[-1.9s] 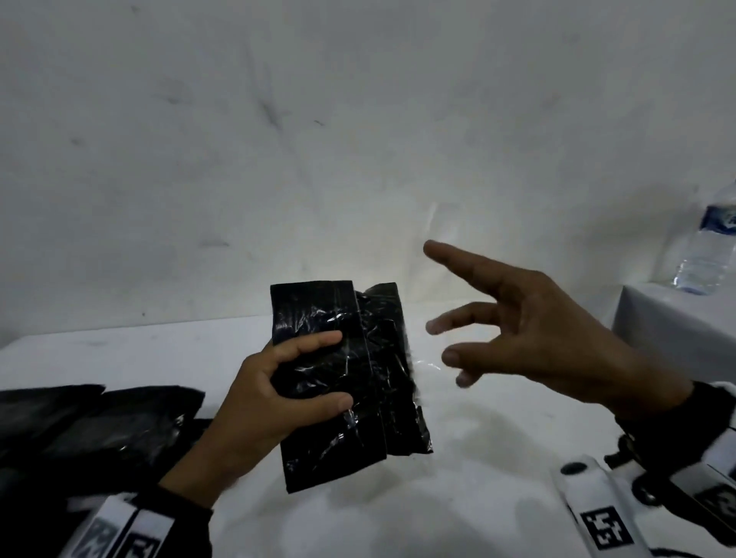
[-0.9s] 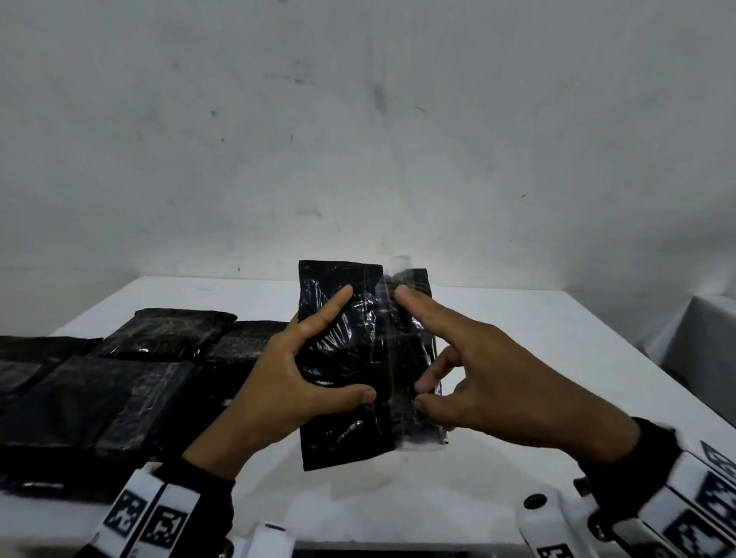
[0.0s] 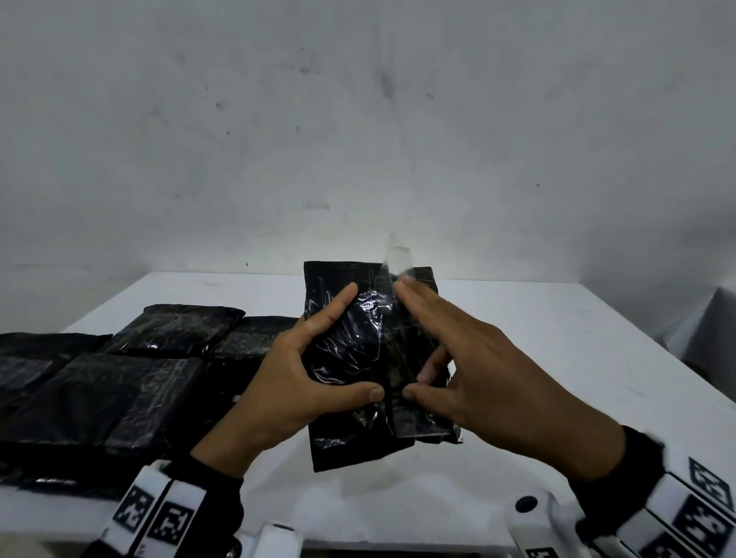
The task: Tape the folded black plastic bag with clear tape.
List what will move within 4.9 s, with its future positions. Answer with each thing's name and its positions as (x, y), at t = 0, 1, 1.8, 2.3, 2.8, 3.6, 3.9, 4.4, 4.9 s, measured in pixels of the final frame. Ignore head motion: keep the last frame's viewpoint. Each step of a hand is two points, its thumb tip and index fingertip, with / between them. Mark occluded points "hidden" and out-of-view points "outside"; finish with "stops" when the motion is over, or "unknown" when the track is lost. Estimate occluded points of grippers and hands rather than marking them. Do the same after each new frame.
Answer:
folded black plastic bag: (377, 362) (384, 376) (383, 395) (381, 326) (391, 332) (401, 359) (401, 369) (396, 383) (395, 416)
strip of clear tape: (409, 345) (414, 365) (417, 393) (395, 338) (396, 354) (403, 377) (403, 385) (397, 398) (397, 434)
left hand: (374, 403)/(359, 291) (381, 422)/(366, 301) (368, 439)/(366, 311) (317, 337)/(281, 282) (340, 358)/(305, 311) (379, 367)/(316, 307) (390, 382)/(320, 305) (360, 373)/(314, 322) (379, 420)/(332, 360)
right hand: (409, 402)/(388, 289) (411, 422)/(398, 296) (422, 337)/(398, 298) (447, 315)/(445, 287) (462, 358)/(460, 327) (451, 399)/(461, 362) (434, 370)/(471, 325) (435, 374)/(460, 336) (423, 410)/(450, 367)

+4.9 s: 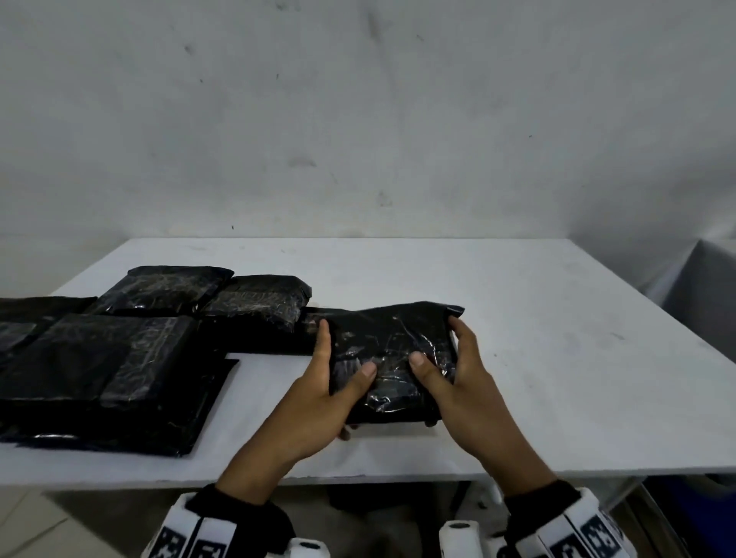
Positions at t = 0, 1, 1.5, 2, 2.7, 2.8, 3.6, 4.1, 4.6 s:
folded black plastic bag: (389, 361) (400, 404) (398, 407) (400, 409) (397, 409) (404, 409) stops
strip of clear tape: (391, 377) (400, 417) (396, 419) (396, 423) (398, 417) (405, 416) (408, 410) (405, 413) (401, 410)
left hand: (373, 365)/(325, 312) (397, 478)/(391, 412) (391, 484)/(380, 412) (387, 480)/(376, 409) (384, 467)/(369, 406) (382, 436)/(375, 391) (382, 433)/(389, 383) (380, 428)/(386, 384) (357, 420)/(337, 380)
right hand: (416, 354)/(442, 314) (394, 476)/(404, 402) (396, 474)/(404, 402) (395, 465)/(402, 401) (426, 429)/(425, 388) (438, 409)/(434, 378) (447, 403)/(449, 375) (436, 414)/(441, 378) (436, 417)/(454, 389)

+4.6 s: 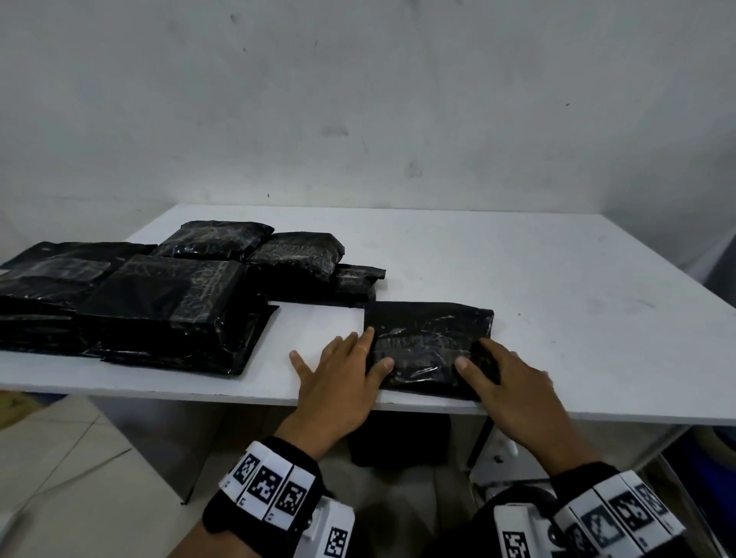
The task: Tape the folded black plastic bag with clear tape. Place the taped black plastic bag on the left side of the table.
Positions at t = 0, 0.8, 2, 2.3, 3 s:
folded black plastic bag: (429, 346) (368, 319) (150, 281) (159, 282) (164, 284)
strip of clear tape: (427, 351) (366, 322) hidden hidden hidden
left hand: (387, 356)/(369, 324) (323, 320)/(312, 293) (155, 263)/(168, 236) (160, 276)/(160, 249) (158, 271)/(167, 250)
right hand: (460, 355)/(478, 338) (407, 322)/(411, 306) (140, 262)/(168, 229) (149, 284)/(181, 250) (157, 283)/(186, 249)

